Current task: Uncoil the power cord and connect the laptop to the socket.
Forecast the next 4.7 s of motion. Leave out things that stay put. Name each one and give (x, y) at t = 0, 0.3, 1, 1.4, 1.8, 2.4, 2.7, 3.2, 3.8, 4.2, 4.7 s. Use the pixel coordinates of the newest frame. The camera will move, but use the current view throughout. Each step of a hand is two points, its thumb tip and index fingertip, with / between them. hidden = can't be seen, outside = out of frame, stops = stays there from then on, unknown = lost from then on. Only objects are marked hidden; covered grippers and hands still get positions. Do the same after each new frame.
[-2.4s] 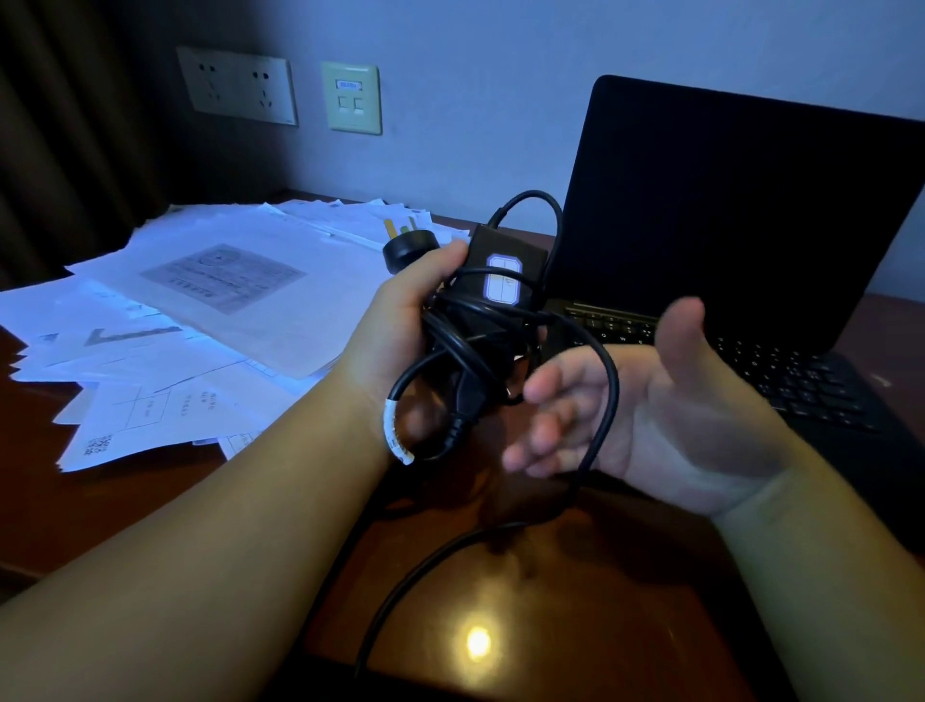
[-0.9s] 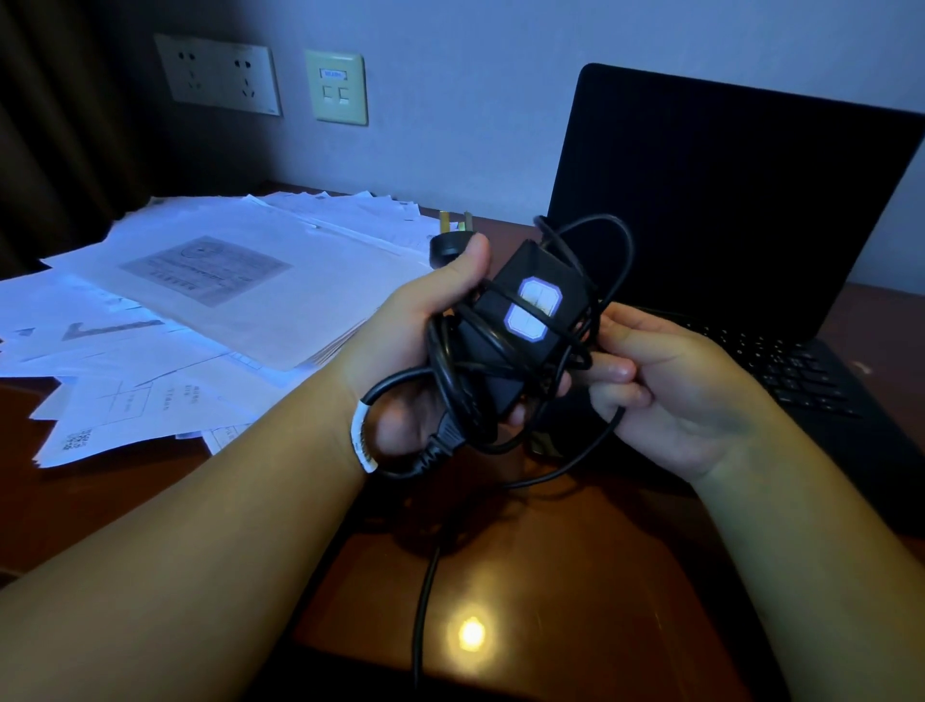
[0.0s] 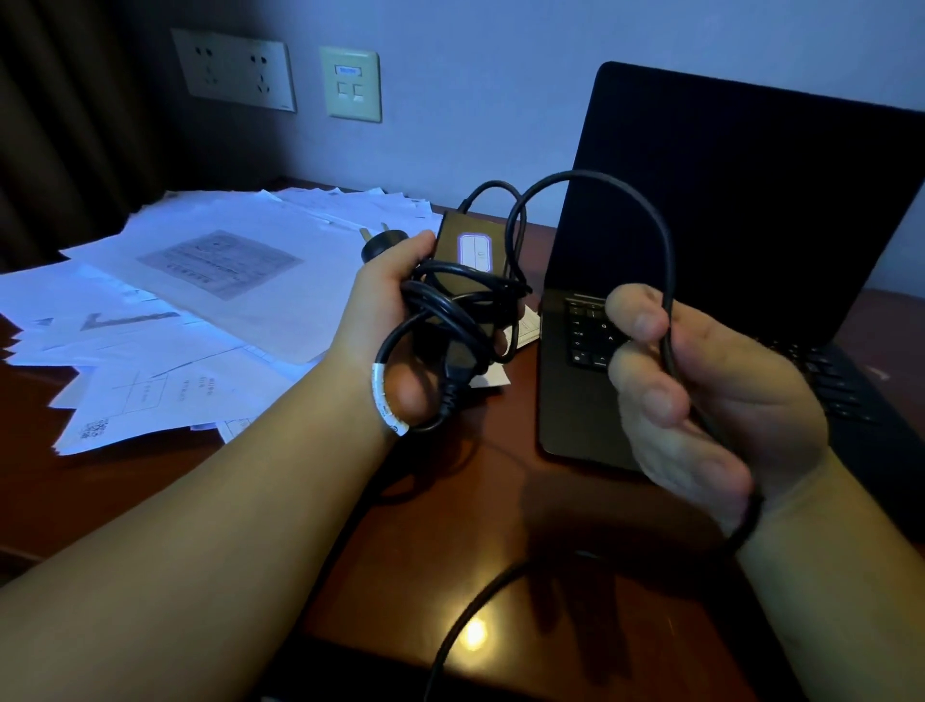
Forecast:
black laptop power adapter with cords: (467, 282) (456, 274) (454, 266) (471, 266) (524, 331) (468, 271) (509, 304) (493, 514) (484, 577) (449, 383) (438, 351)
left hand: (448, 238)/(501, 263) (431, 233)/(492, 257) (429, 234)/(482, 251) (450, 229)/(508, 252) (515, 274)/(561, 313) (446, 219)/(500, 242) (497, 238)/(540, 258) (446, 378)/(587, 434) (460, 508)/(541, 473) (403, 300)/(486, 324) (396, 241)/(533, 301)
right hand: (624, 330)/(618, 315) (602, 379)/(608, 334) (534, 471)/(486, 502) (560, 354)/(534, 361) (662, 264)/(644, 219) (614, 353)/(574, 380) (626, 321)/(568, 389) (586, 471)/(553, 485) (761, 563)/(769, 494) outside (563, 598)/(477, 558)

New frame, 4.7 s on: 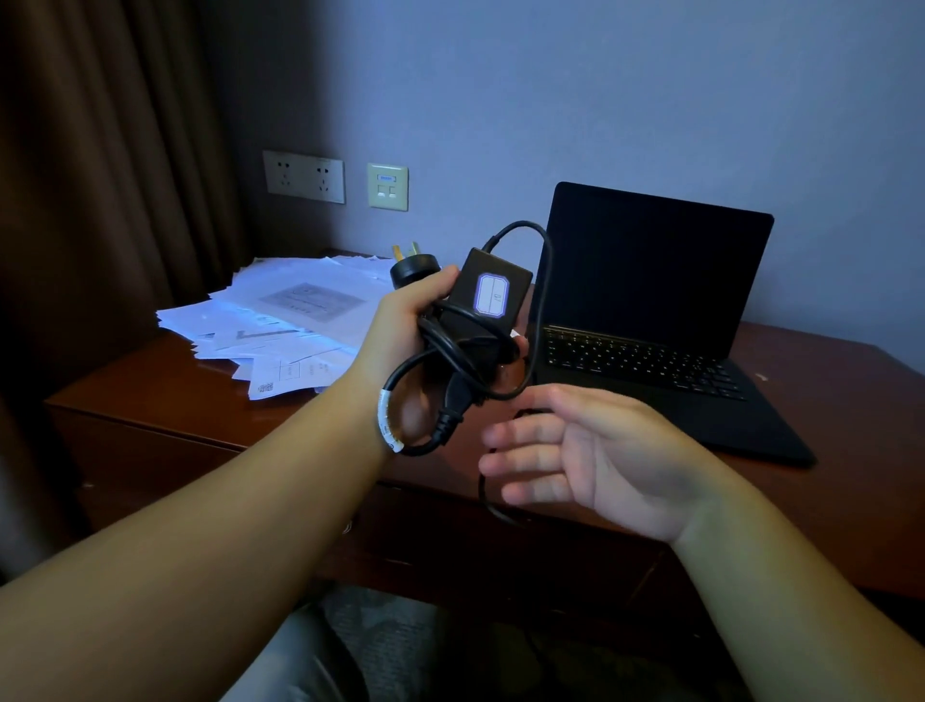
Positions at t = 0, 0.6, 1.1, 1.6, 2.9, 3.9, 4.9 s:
black laptop power adapter with cords: (481, 311) (507, 336) (535, 390) (554, 467) (538, 427) (476, 315) (499, 390)
left hand: (468, 269)/(517, 292) (506, 288)/(542, 307) (542, 355)/(558, 373) (568, 423)/(575, 421) (524, 377)/(557, 400) (466, 276)/(512, 303) (501, 350)/(524, 369)
right hand: (532, 396)/(496, 413) (525, 375)/(504, 382) (550, 382)/(535, 360) (557, 362)/(545, 391) (611, 277)/(594, 310) (567, 369)/(553, 348) (569, 344)/(563, 331)

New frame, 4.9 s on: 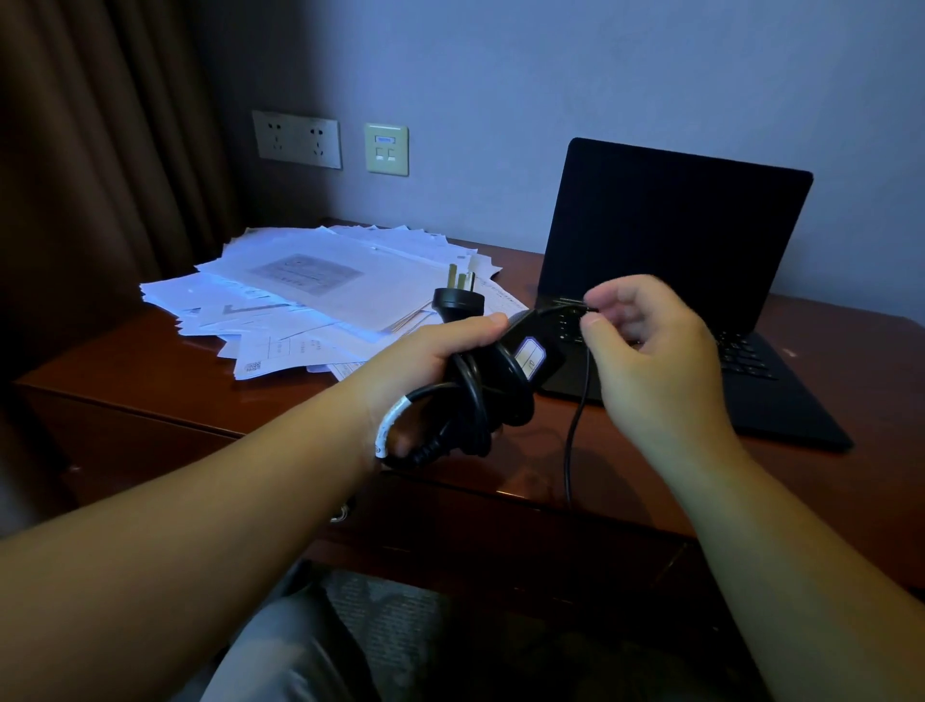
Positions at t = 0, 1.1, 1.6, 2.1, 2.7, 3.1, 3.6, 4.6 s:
black laptop power adapter with cords: (506, 369) (542, 329) (538, 304) (521, 329) (535, 386) (547, 386) (566, 363) (507, 330)
left hand: (509, 324)/(534, 346) (476, 309)/(524, 312) (560, 375)/(540, 294) (544, 386)/(516, 261) (528, 423)/(556, 285) (532, 427)/(564, 276) (580, 417)/(584, 296) (520, 297)/(551, 315)
right hand: (586, 317)/(579, 302) (574, 289)/(539, 290) (571, 286)/(504, 297) (560, 257)/(518, 328) (558, 302)/(535, 334) (550, 298)/(547, 313) (577, 228)/(578, 199) (628, 283)/(634, 260)

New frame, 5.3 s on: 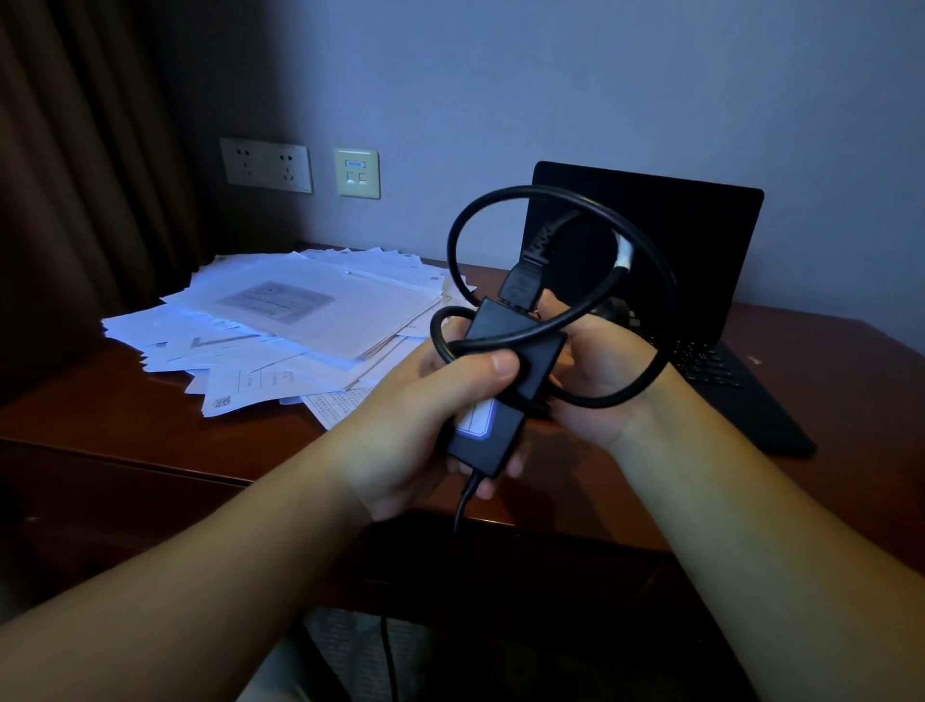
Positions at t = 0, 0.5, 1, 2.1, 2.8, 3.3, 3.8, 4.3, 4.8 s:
black laptop power adapter with cords: (500, 385) (484, 420) (464, 407) (487, 337) (454, 298) (436, 291) (448, 319) (472, 344) (505, 401)
left hand: (515, 364)/(538, 375) (505, 409)/(527, 405) (492, 381)/(487, 387) (508, 296)/(537, 325) (468, 251)/(489, 289) (450, 246)/(464, 279) (466, 266)/(496, 327) (488, 315)/(518, 343) (527, 394)/(544, 380)
right hand: (535, 284)/(502, 305) (548, 282)/(543, 282) (599, 239)/(579, 242) (840, 442)/(758, 413) (788, 588)/(500, 491) unknown

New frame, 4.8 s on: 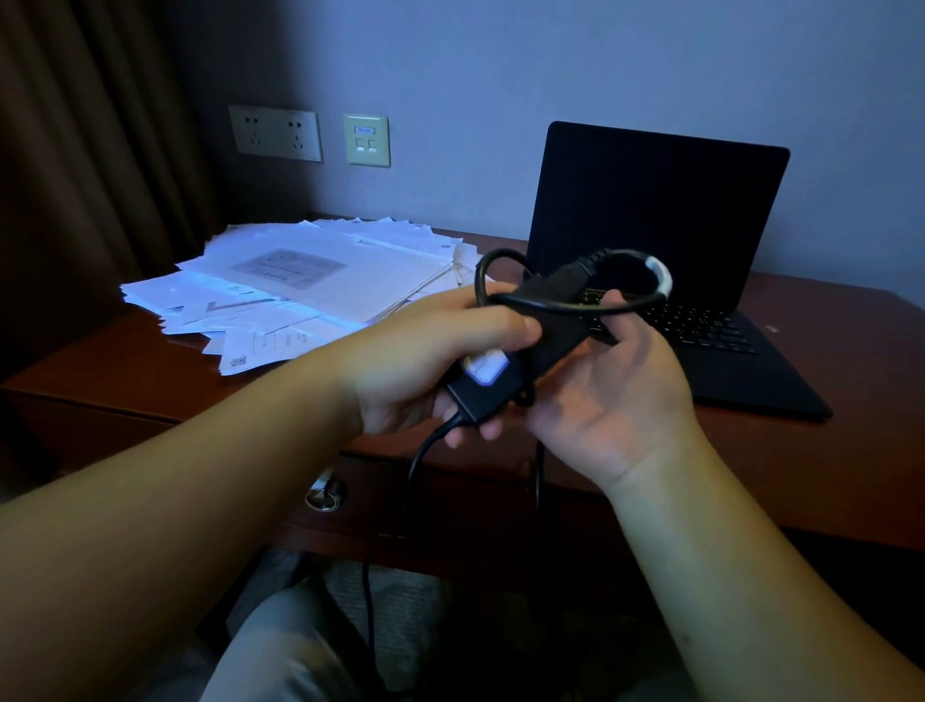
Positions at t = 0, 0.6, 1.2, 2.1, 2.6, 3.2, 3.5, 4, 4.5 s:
black laptop power adapter with cords: (515, 352) (476, 409) (453, 361) (447, 294) (488, 335) (492, 389) (483, 413) (479, 429) (535, 471)
left hand: (537, 342)/(554, 333) (516, 397)/(524, 387) (479, 322)/(495, 348) (436, 220)/(506, 260) (491, 271)/(553, 323) (490, 352)/(497, 376) (493, 374)/(507, 388) (482, 474)/(503, 423) (510, 426)/(572, 439)
right hand: (596, 288)/(494, 303) (656, 261)/(541, 288) (604, 286)/(604, 309) (557, 338)/(542, 363) (507, 340)/(465, 347) (522, 376)/(491, 349) (539, 347)/(494, 359) (574, 320)/(560, 337) (578, 311)/(557, 329)

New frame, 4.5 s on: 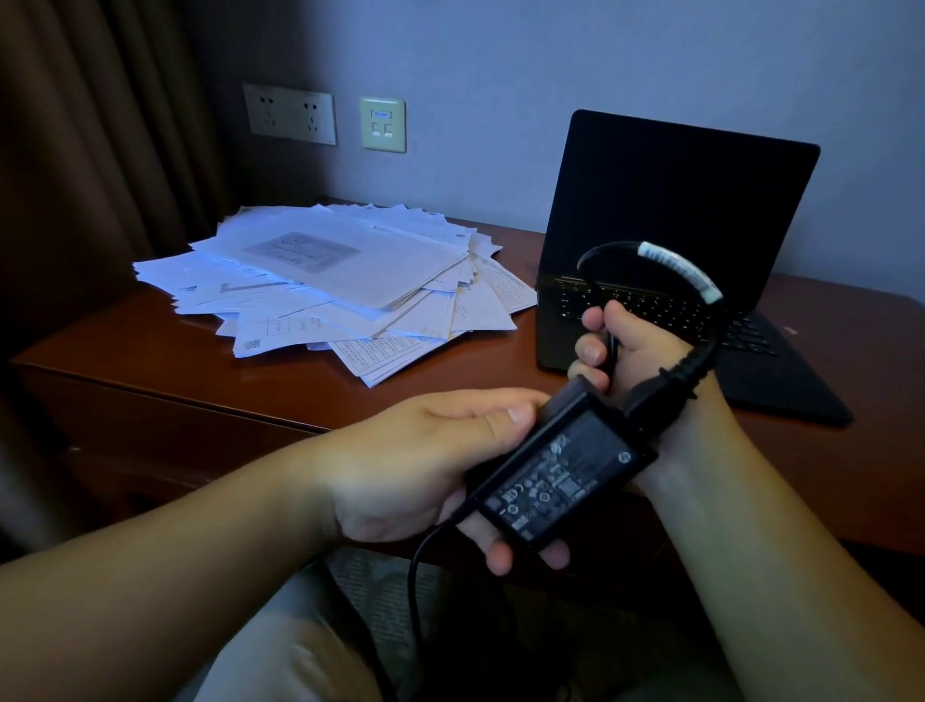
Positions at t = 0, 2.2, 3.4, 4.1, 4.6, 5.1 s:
black laptop power adapter with cords: (561, 466) (586, 292) (755, 31) outside outside outside
left hand: (537, 419)/(598, 435) (596, 205)/(612, 267) outside outside/(592, 6) outside outside
right hand: (602, 304)/(581, 322) (517, 319)/(525, 240) (742, 66)/outside (641, 7)/outside outside outside

